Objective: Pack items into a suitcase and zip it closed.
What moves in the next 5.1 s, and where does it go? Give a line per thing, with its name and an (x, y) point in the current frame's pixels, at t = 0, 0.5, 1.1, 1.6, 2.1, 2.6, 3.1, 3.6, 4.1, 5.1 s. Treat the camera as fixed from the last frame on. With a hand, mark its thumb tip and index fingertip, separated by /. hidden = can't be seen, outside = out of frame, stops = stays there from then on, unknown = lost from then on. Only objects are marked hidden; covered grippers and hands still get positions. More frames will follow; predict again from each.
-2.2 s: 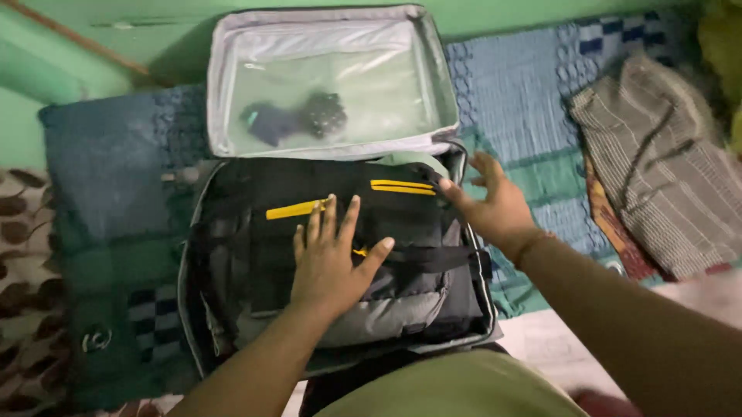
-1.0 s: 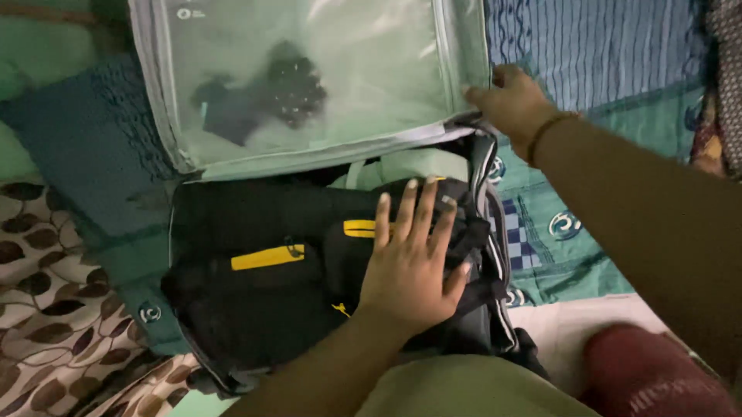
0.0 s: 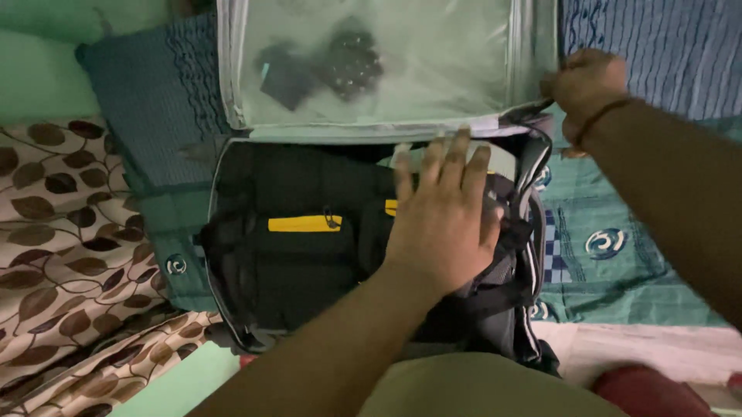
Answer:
grey soft-sided suitcase: (380, 168) (382, 158) (385, 146) (378, 121) (370, 111) (346, 92) (364, 137) (381, 140) (372, 163) (401, 168)
left hand: (497, 215)/(479, 147) (493, 234)/(481, 155) (488, 230)/(482, 154) (489, 264)/(485, 189) (427, 316)/(405, 254) (90, 238)/(141, 204) outside/(19, 164) (124, 240)/(153, 242) (193, 283)/(220, 281) (236, 305)/(212, 275)
right hand: (540, 79)/(559, 56) (532, 42)/(544, 39) (531, 41)/(535, 32) (538, 53)/(560, 30) (523, 35)/outside (588, 50)/outside (632, 204)/(633, 149) (664, 295)/(656, 241) (596, 304)/(564, 280) (597, 312)/(607, 276)

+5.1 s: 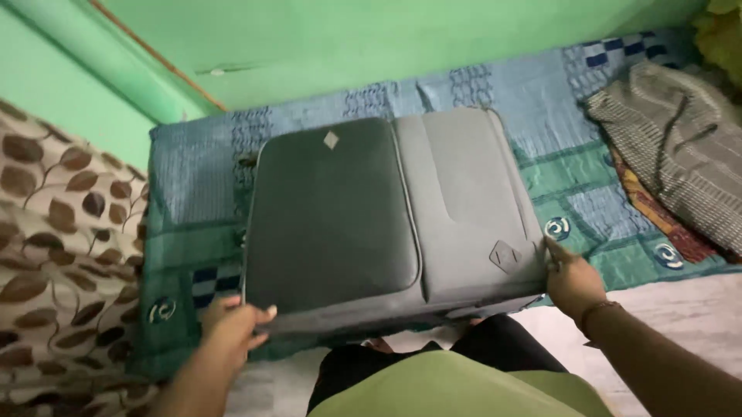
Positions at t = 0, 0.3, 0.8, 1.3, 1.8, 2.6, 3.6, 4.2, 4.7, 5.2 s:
left hand: (270, 313)/(244, 297) (260, 306)/(232, 294) (390, 290)/(356, 236) (424, 276)/(387, 229) (492, 230)/(453, 183) (521, 124)/(489, 88) (471, 113)/(466, 102) (468, 115)/(466, 117) (497, 106)/(478, 97) (500, 124)/(477, 112)
right hand: (553, 264)/(548, 239) (543, 283)/(535, 251) (492, 311)/(480, 227) (532, 292)/(520, 218) (553, 214)/(563, 162) (550, 144)/(545, 118) (509, 114)/(490, 97) unknown

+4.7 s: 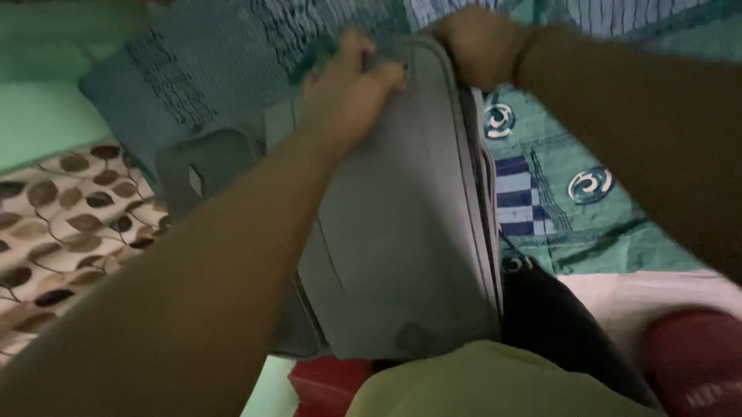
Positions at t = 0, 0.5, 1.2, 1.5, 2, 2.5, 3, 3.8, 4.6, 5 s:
grey soft-sided suitcase: (330, 208) (330, 224) (328, 228) (327, 225) (335, 213) (338, 195) (345, 179) (353, 170) (388, 160) (410, 151)
left hand: (396, 79)/(370, 45) (416, 105)/(382, 67) (411, 108)/(381, 73) (406, 112)/(378, 72) (491, 192)/(434, 111) (490, 222)/(447, 136) (529, 323)/(542, 266) (464, 320)/(530, 280) (490, 299)/(558, 247) (491, 286)/(544, 246)
right hand: (446, 62)/(420, 39) (441, 65)/(429, 56) (463, 73)/(455, 69) (503, 101)/(487, 97) (517, 160)/(507, 144) (534, 281)/(520, 257) (531, 306)/(528, 289) (530, 321)/(529, 309) (461, 316)/(463, 305) (418, 324)/(421, 318)

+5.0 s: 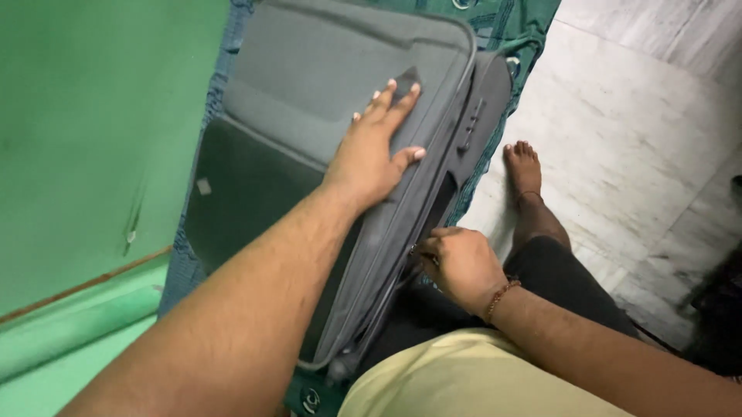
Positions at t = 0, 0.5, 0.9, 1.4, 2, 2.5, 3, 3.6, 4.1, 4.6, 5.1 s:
grey soft-sided suitcase: (325, 168) (296, 196) (289, 211) (299, 266) (304, 313) (282, 338) (240, 398) (225, 394) (221, 375) (223, 359) (252, 308)
left hand: (423, 158)/(412, 87) (299, 338)/(283, 311) (344, 399)/(326, 374) (358, 405)/(347, 396) outside/(352, 416) outside outside (221, 389)/(217, 393) (240, 390)/(238, 395) (218, 377)/(215, 377) (193, 307)/(191, 301)
right hand: (423, 261)/(422, 255) (369, 331)/(371, 325) (338, 388)/(340, 378) outside outside outside outside outside outside outside outside

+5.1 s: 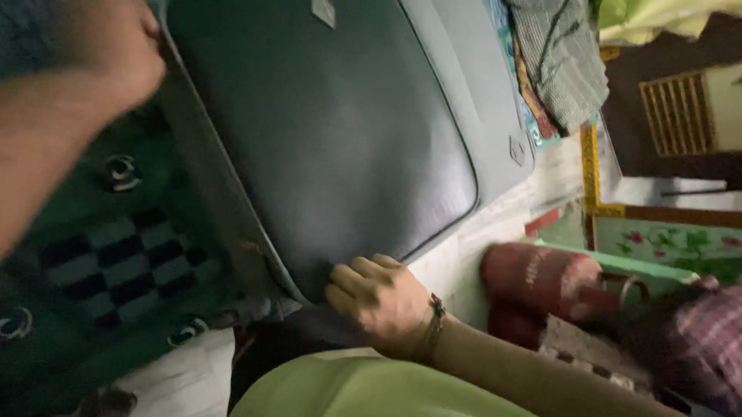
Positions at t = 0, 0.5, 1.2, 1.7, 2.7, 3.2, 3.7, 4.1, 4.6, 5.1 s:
grey soft-sided suitcase: (371, 122) (368, 124) (373, 130) (376, 128) (379, 126) (385, 128) (388, 128) (455, 55) stops
left hand: (148, 50)/(147, 42) (146, 70)/(146, 65) (127, 82)/(135, 85) (129, 91)/(136, 92) (118, 56)/(125, 62) unknown
right hand: (346, 310)/(343, 301) (324, 296)/(315, 285) (313, 315)/(328, 298) (203, 219)/(235, 200) (214, 214)/(247, 200) (214, 217)/(248, 202) (223, 219)/(258, 203) (248, 220)/(263, 199) (355, 209)/(375, 94) (466, 159)/(503, 81)

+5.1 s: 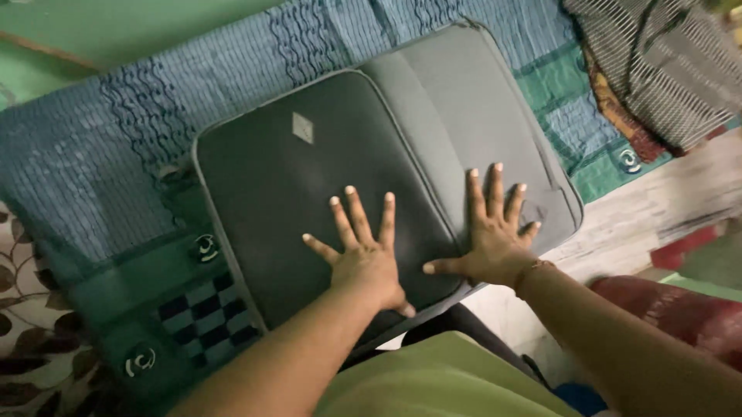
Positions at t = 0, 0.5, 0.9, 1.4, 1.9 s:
left hand: (412, 315)/(387, 193) (446, 277)/(417, 168) (502, 238)/(460, 123) (527, 222)/(461, 123) (498, 230)/(442, 148)
right hand: (425, 271)/(478, 171) (490, 252)/(514, 144) (554, 239)/(544, 119) (539, 220)/(523, 111) (520, 224)/(503, 134)

